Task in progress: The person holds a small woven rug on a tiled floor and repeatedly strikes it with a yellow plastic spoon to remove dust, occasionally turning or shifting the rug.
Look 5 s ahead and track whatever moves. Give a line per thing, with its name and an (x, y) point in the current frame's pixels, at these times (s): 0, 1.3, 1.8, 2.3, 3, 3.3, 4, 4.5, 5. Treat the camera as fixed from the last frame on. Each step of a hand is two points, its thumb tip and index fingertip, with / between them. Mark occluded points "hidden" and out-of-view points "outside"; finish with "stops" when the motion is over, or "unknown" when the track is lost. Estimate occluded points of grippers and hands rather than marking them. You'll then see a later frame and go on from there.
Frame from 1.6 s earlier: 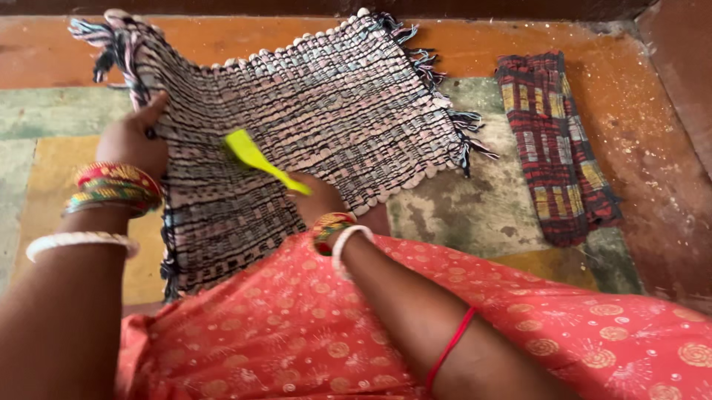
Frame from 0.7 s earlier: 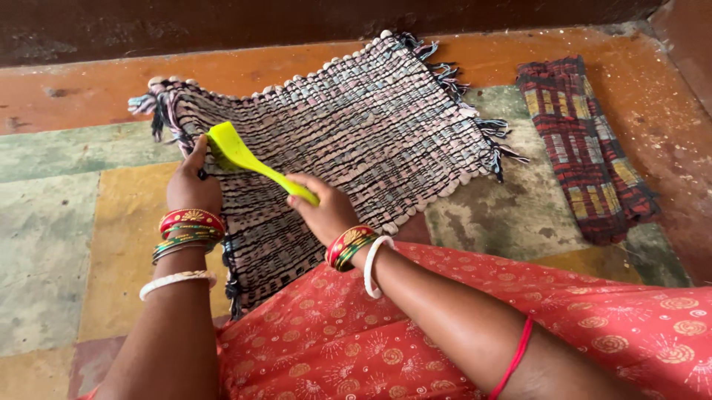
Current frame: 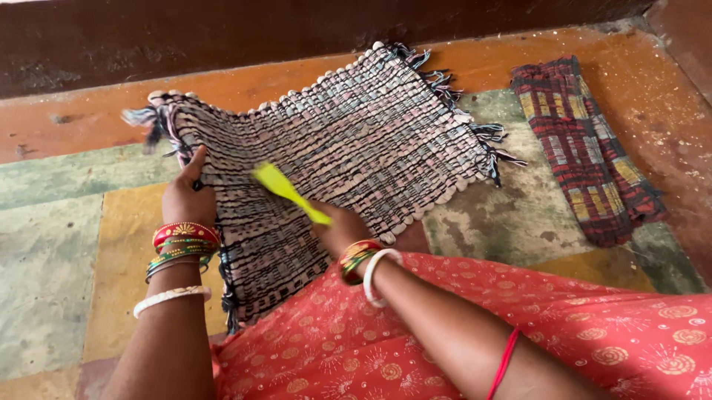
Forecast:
yellow-green plastic brush: (289, 192) (326, 172) (308, 176) (334, 186) (361, 182) (355, 177) (322, 184) (342, 207) (323, 226)
left hand: (203, 192)/(201, 151) (195, 185)/(186, 144) (229, 250)/(196, 212) (191, 221)/(179, 179) (230, 254)/(212, 218) (228, 246)/(215, 212) (226, 250)/(219, 222) (236, 236)/(228, 215) (227, 219)/(217, 187)
right hand: (311, 225)/(309, 201) (346, 208)/(345, 188) (331, 211)/(329, 190) (363, 214)/(354, 192) (389, 203)/(384, 182) (385, 203)/(375, 183) (350, 216)/(347, 190) (368, 220)/(358, 207) (352, 246)/(342, 225)

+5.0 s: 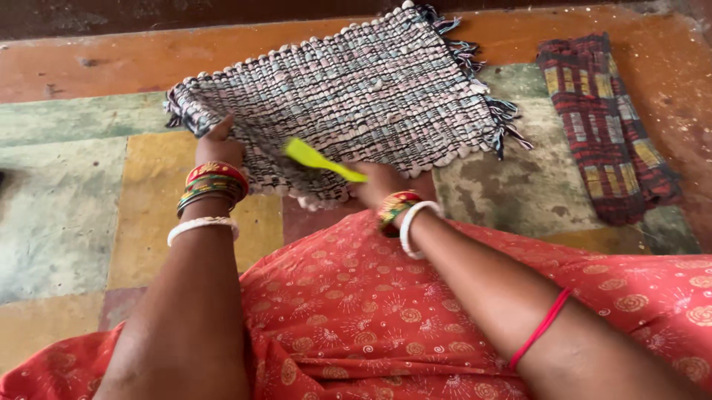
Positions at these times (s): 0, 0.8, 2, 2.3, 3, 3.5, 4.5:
black, white and pastel woven rug: (339, 108) (341, 115) (327, 120) stops
yellow-green plastic brush: (324, 162) (367, 140) (341, 137) (392, 101) (413, 112) (361, 125) (404, 103)
left hand: (237, 148)/(231, 117) (231, 160)/(236, 136) (266, 196)/(240, 142) (281, 203)/(258, 161) (288, 201)/(271, 170) (283, 203)/(266, 171) (263, 199)/(224, 172)
right hand: (349, 184)/(342, 164) (387, 168)/(383, 153) (369, 162)/(365, 145) (399, 131)/(408, 115) (419, 136)/(426, 121) (384, 157)/(385, 143) (404, 129)/(414, 116)

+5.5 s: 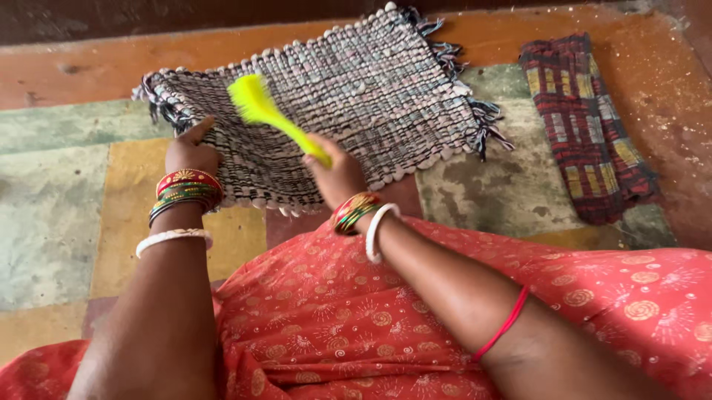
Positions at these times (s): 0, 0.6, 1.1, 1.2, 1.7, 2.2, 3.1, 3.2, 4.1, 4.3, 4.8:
black, white and pastel woven rug: (317, 113) (333, 111) (326, 115) (321, 114) (313, 120) (317, 122) (314, 118) (318, 122) (322, 122) (322, 119) (328, 118)
yellow-green plastic brush: (278, 120) (327, 106) (346, 129) (335, 104) (300, 155) (273, 165) (318, 160) (328, 150) (290, 106) (265, 151) (258, 118)
left hand: (215, 157)/(213, 119) (217, 135)/(217, 98) (206, 159)/(205, 123) (206, 167)/(203, 134) (207, 179)/(208, 147) (211, 183)/(215, 154) (204, 166)/(200, 138) (217, 179)/(219, 151) (225, 167)/(187, 134) (200, 162)/(188, 116) (212, 152)/(209, 114)
right hand: (310, 157)/(316, 137) (346, 140)/(350, 124) (360, 155)/(366, 139) (351, 137)/(357, 121) (329, 177)/(326, 159) (301, 190)/(297, 172) (347, 187)/(341, 172) (346, 171)/(343, 156) (316, 142)/(321, 125) (291, 180)/(287, 157) (296, 153)/(300, 135)

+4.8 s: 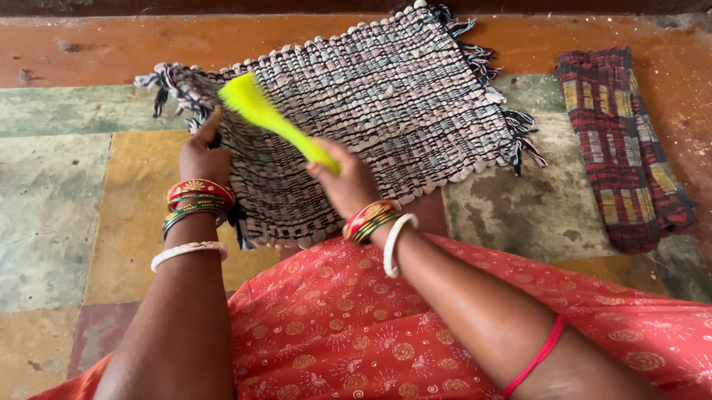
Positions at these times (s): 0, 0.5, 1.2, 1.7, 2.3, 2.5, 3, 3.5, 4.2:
black, white and pastel woven rug: (354, 124) (337, 129) (348, 128) (343, 130) (352, 130) (343, 132) (333, 131) (333, 131) (313, 129)
yellow-green plastic brush: (278, 123) (363, 109) (286, 106) (352, 124) (311, 114) (317, 101) (346, 123) (282, 151) (373, 121)
left hand: (223, 156)/(221, 114) (210, 180)/(202, 145) (229, 142)/(218, 103) (219, 144)/(218, 94) (245, 149)/(233, 103) (213, 158)/(200, 102) (239, 175)/(208, 129) (273, 177)/(233, 140) (271, 188)/(220, 152)
right hand: (319, 164)/(323, 144) (377, 143)/(388, 125) (318, 151)/(323, 131) (365, 158)/(370, 139) (341, 153)/(342, 130) (333, 139)/(340, 116) (367, 156)/(371, 139) (311, 182)/(308, 161) (385, 155)/(390, 137)

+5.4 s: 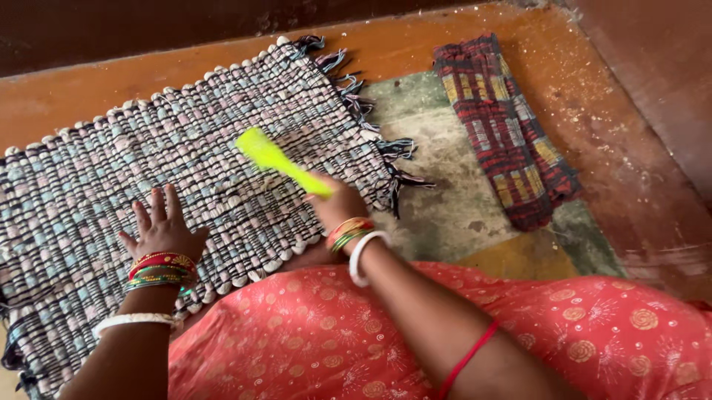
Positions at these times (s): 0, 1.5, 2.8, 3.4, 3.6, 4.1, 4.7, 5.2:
black, white and pastel woven rug: (187, 189) (187, 189) (187, 189) (187, 189) (184, 198) (175, 202) (188, 200) (178, 205)
yellow-green plastic brush: (283, 163) (280, 141) (340, 163) (292, 177) (311, 165) (113, 218) (217, 213) (256, 226)
left hand: (208, 228)/(168, 184) (234, 237)/(196, 210) (199, 238)/(157, 216) (129, 287)/(41, 298) (109, 299)/(17, 324) (25, 278)/outside (86, 288)/(95, 259) (43, 287)/(46, 255)
right hand: (308, 197)/(312, 176) (297, 162)/(299, 146) (360, 194)/(365, 180) (322, 207)/(326, 192) (330, 197)/(338, 183) (165, 256)/(177, 225) (242, 246)/(247, 222) (296, 248)/(291, 228)

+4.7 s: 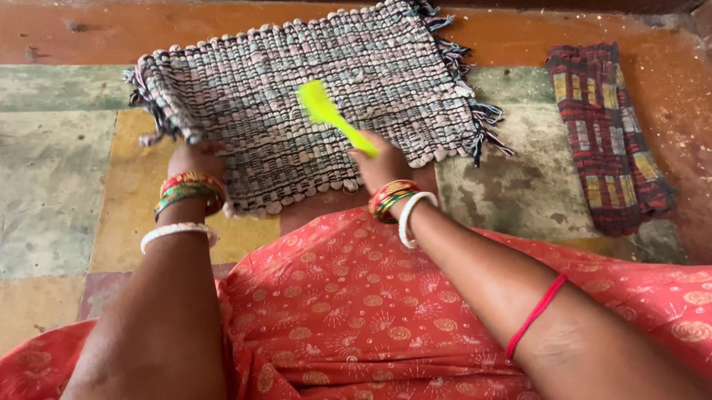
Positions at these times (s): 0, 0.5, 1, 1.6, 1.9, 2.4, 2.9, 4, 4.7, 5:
yellow-green plastic brush: (337, 120) (360, 142) (278, 165) (389, 108) (301, 150) (383, 115) (390, 123) (347, 125) (340, 129) (416, 108)
left hand: (215, 167)/(223, 147) (196, 152)/(199, 130) (216, 200)/(224, 176) (244, 184)/(223, 140) (263, 188)/(226, 139) (269, 198)/(248, 165) (280, 186)/(248, 137) (304, 168)/(270, 139) stops
right hand: (351, 151)/(356, 135) (390, 167)/(387, 151) (316, 187)/(310, 164) (398, 139)/(407, 123) (331, 176)/(330, 157) (395, 148)/(404, 136) (409, 154)/(414, 140) (372, 152)/(380, 136) (364, 163)/(365, 148) (430, 145)/(434, 136)

